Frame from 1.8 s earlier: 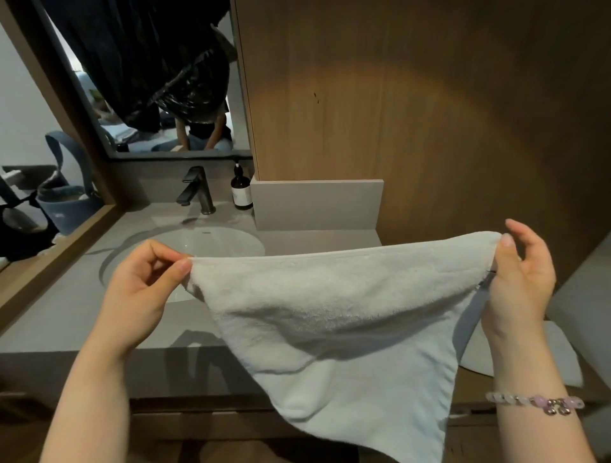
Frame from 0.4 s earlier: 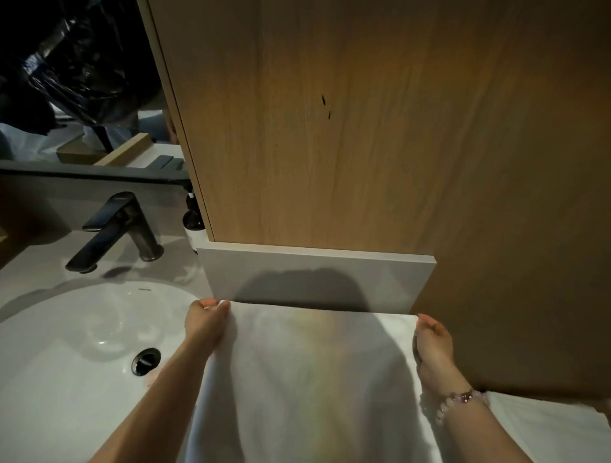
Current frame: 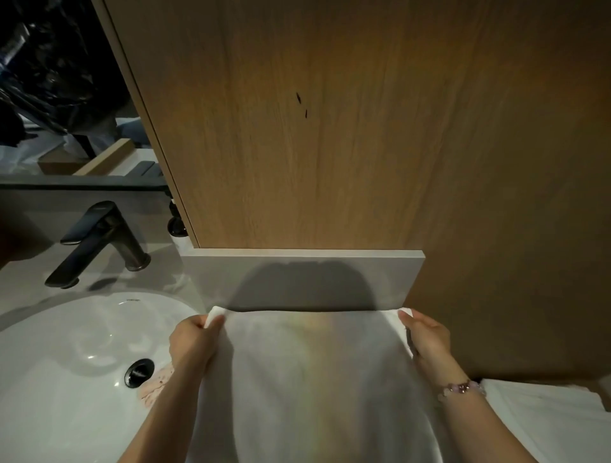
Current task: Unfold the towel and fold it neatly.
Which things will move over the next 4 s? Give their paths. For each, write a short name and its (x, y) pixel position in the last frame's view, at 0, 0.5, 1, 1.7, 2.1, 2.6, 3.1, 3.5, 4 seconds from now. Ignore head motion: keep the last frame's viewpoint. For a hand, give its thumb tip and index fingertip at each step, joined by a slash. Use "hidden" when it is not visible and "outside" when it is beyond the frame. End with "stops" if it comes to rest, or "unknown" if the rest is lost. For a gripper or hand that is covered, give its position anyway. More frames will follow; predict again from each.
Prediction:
white hand towel with small tag: (313, 396) (310, 398) (310, 401) (309, 403) (318, 416) (311, 423) (313, 445) (314, 442) (313, 460)
left hand: (219, 311)/(218, 326) (212, 314)/(212, 331) (205, 322)/(202, 335) (192, 337)/(189, 364) (189, 387)/(194, 396) (186, 423)/(178, 443) outside outside outside
right hand: (398, 313)/(403, 311) (392, 319)/(396, 320) (405, 316)/(402, 315) (401, 316)/(408, 311) (211, 362)/(208, 340) (216, 376)/(213, 344) (195, 404)/(195, 373) (200, 400)/(199, 367) (177, 436)/(192, 381)

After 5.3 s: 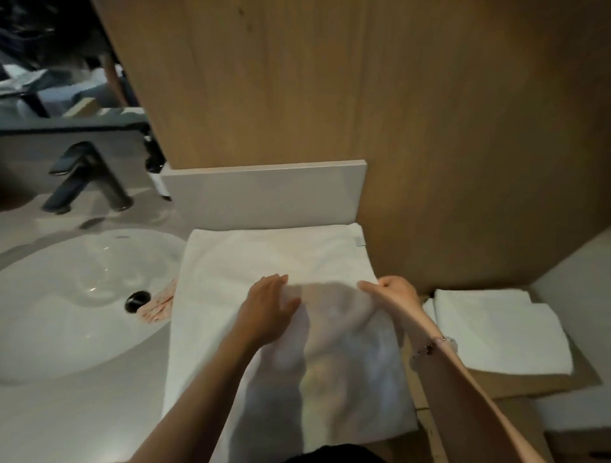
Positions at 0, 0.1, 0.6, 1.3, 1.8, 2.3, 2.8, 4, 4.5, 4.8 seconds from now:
white hand towel with small tag: (284, 320) (283, 319) (282, 316) (281, 314) (298, 311) (298, 319) (277, 316) (298, 332) (295, 335) (294, 339)
left hand: (296, 291)/(284, 271) (308, 279)/(299, 270) (331, 254)/(327, 245) (349, 238)/(349, 231) (357, 234)/(358, 235) (353, 233)/(354, 232) (346, 277)/(337, 256) (166, 435)/(174, 427) (196, 428)/(215, 430) (173, 425)/(187, 438)
right hand: (360, 281)/(370, 298) (363, 282)/(370, 296) (355, 274)/(352, 290) (373, 292)/(379, 307) (378, 299)/(375, 316) (394, 346)/(395, 364) (396, 362)/(391, 365) (394, 395)/(384, 389) (390, 381)/(385, 368) (404, 369)/(396, 362)

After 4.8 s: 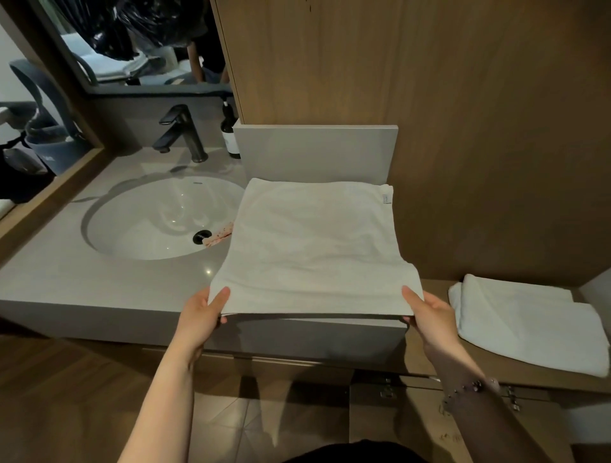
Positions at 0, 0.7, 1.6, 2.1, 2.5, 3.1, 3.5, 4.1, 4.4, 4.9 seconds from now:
left hand: (228, 286)/(235, 296) (240, 303)/(240, 295) (268, 288)/(268, 279) (249, 277)/(251, 283) (237, 291)/(240, 285) (263, 317)/(265, 304) (277, 307)/(278, 314) (283, 309)/(277, 310) (273, 319)/(281, 324) (280, 330)/(286, 328)
right hand: (403, 288)/(398, 285) (398, 301)/(394, 300) (399, 292)/(398, 286) (388, 299)/(390, 286) (390, 303)/(396, 283) (389, 298)/(417, 277) (299, 262)/(305, 254) (287, 240)/(297, 244) (281, 250)/(283, 244) (295, 233)/(294, 231)

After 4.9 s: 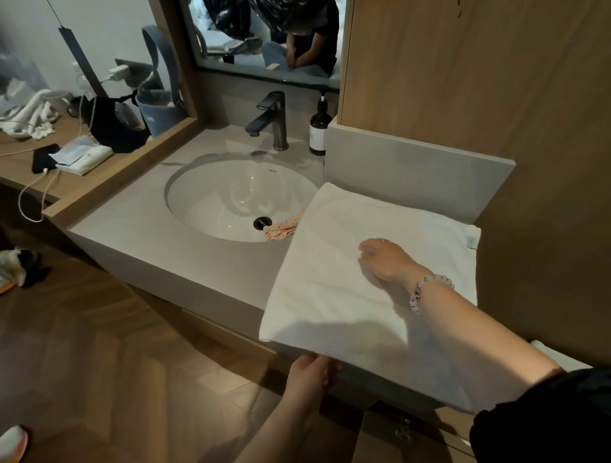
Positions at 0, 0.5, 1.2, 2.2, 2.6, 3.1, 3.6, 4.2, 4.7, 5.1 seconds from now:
white hand towel with small tag: (377, 277) (380, 274) (377, 267) (373, 271) (366, 272) (368, 271) (371, 274) (377, 283) (370, 284) (368, 288)
left hand: (333, 351)/(338, 350) (327, 354)/(316, 374) (255, 317)/(267, 332) (285, 328)/(292, 343) (335, 345)/(338, 358) (355, 353)/(354, 374) (410, 375)/(416, 391) (442, 360)/(450, 379) (459, 354)/(489, 357) (475, 380)/(486, 369)
right hand: (366, 251)/(364, 247) (361, 240)/(367, 224) (299, 245)/(312, 224) (346, 267)/(370, 243) (448, 268)/(464, 269) (453, 273)/(463, 291) (452, 296)/(469, 318) (459, 343)/(475, 358) (467, 390)/(470, 397) (479, 393)/(484, 399)

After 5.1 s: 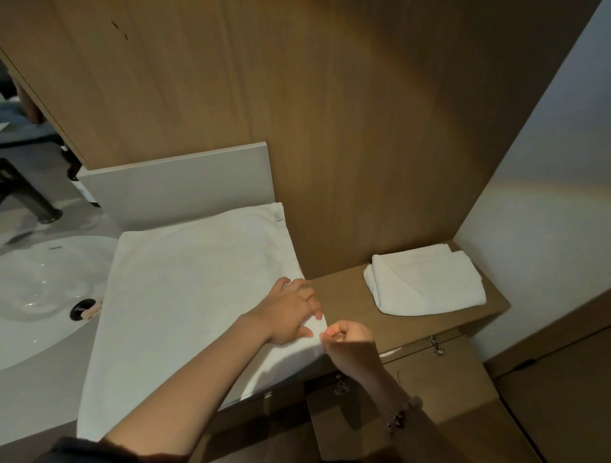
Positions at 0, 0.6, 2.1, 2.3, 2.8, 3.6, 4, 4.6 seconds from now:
white hand towel with small tag: (196, 313) (198, 314) (209, 304) (212, 305) (208, 314) (214, 298) (224, 291) (222, 291)
left hand: (315, 325)/(321, 310) (317, 309)/(312, 300) (92, 419)/(93, 432) (86, 433)/(101, 450) (84, 399)/(90, 441) (92, 327)/(95, 358) (115, 280)/(105, 300) (118, 244)/(116, 254)
right hand: (322, 332)/(324, 335) (311, 339)/(321, 342) (317, 337)/(316, 343) (325, 340)/(324, 337) (311, 303)/(319, 315) (289, 258)/(299, 267) (263, 226)/(266, 236) (261, 202)/(274, 204)

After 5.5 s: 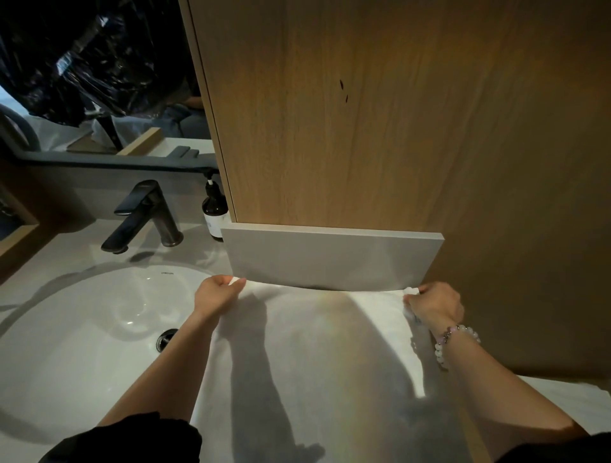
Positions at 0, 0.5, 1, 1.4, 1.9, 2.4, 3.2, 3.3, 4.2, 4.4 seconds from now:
white hand towel with small tag: (327, 387) (328, 369) (332, 398) (339, 425) (340, 436) (339, 444) (343, 432) stops
left hand: (241, 279)/(238, 285) (234, 256)/(233, 265) (230, 270)/(225, 276) (217, 327)/(215, 327) (216, 409)/(213, 401) (214, 435)/(213, 425) (227, 340)/(212, 360) (224, 340)/(206, 357) (215, 338)/(213, 360) (221, 326)/(213, 350)
right hand: (411, 296)/(413, 291) (430, 272)/(436, 272) (449, 286)/(450, 283) (458, 328)/(461, 328) (464, 398)/(464, 385) (467, 428)/(460, 406) (435, 330)/(433, 353) (435, 330)/(435, 358) (449, 327)/(450, 342) (440, 323)/(447, 336)

